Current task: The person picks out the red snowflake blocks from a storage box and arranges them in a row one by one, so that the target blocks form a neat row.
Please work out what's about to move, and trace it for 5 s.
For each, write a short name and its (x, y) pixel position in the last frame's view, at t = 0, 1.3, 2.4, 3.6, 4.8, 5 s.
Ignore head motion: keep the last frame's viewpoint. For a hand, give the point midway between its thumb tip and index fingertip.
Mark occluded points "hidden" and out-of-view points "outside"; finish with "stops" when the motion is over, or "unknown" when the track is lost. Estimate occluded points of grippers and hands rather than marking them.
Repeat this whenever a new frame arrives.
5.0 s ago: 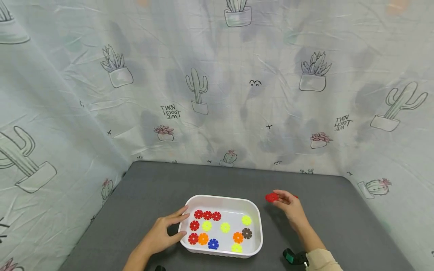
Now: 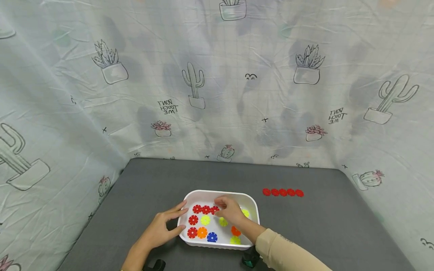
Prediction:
red snowflake block: (215, 210) (216, 210) (213, 205) (226, 202) (269, 196) (268, 199)
right hand: (212, 209) (211, 213) (210, 206) (225, 202) (268, 197) (268, 200)

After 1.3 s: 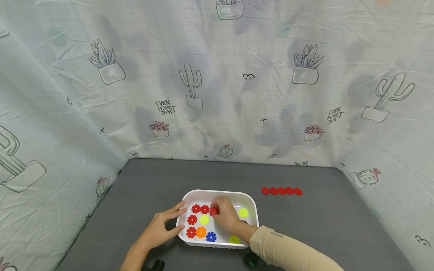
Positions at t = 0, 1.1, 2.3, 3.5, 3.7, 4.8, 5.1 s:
red snowflake block: (214, 211) (211, 206) (224, 202) (267, 196) (266, 199) (266, 203) (266, 203)
right hand: (209, 214) (208, 207) (223, 203) (266, 198) (266, 200) (269, 201) (265, 198)

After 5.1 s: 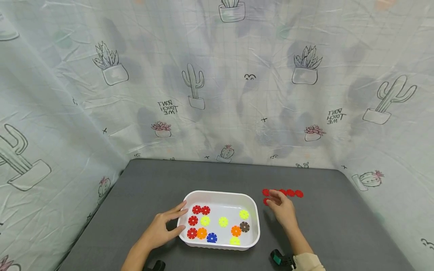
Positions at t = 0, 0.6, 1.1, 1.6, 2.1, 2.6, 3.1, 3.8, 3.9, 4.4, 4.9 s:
right hand: (267, 197) (236, 197) (210, 196) (202, 204) (205, 206) (205, 210) (205, 211) (205, 212) (204, 213) (202, 212) (201, 209)

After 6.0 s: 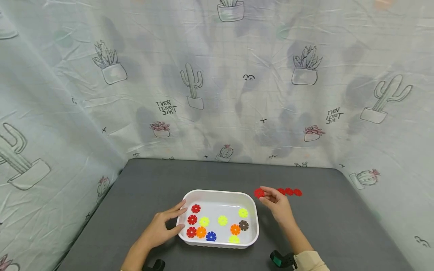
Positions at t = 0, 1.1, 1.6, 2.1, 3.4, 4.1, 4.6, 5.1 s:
red snowflake block: (259, 193) (275, 197) stops
right hand: (259, 194) (276, 199) (278, 199) (264, 191) (189, 213) (187, 229) (188, 233) (187, 235)

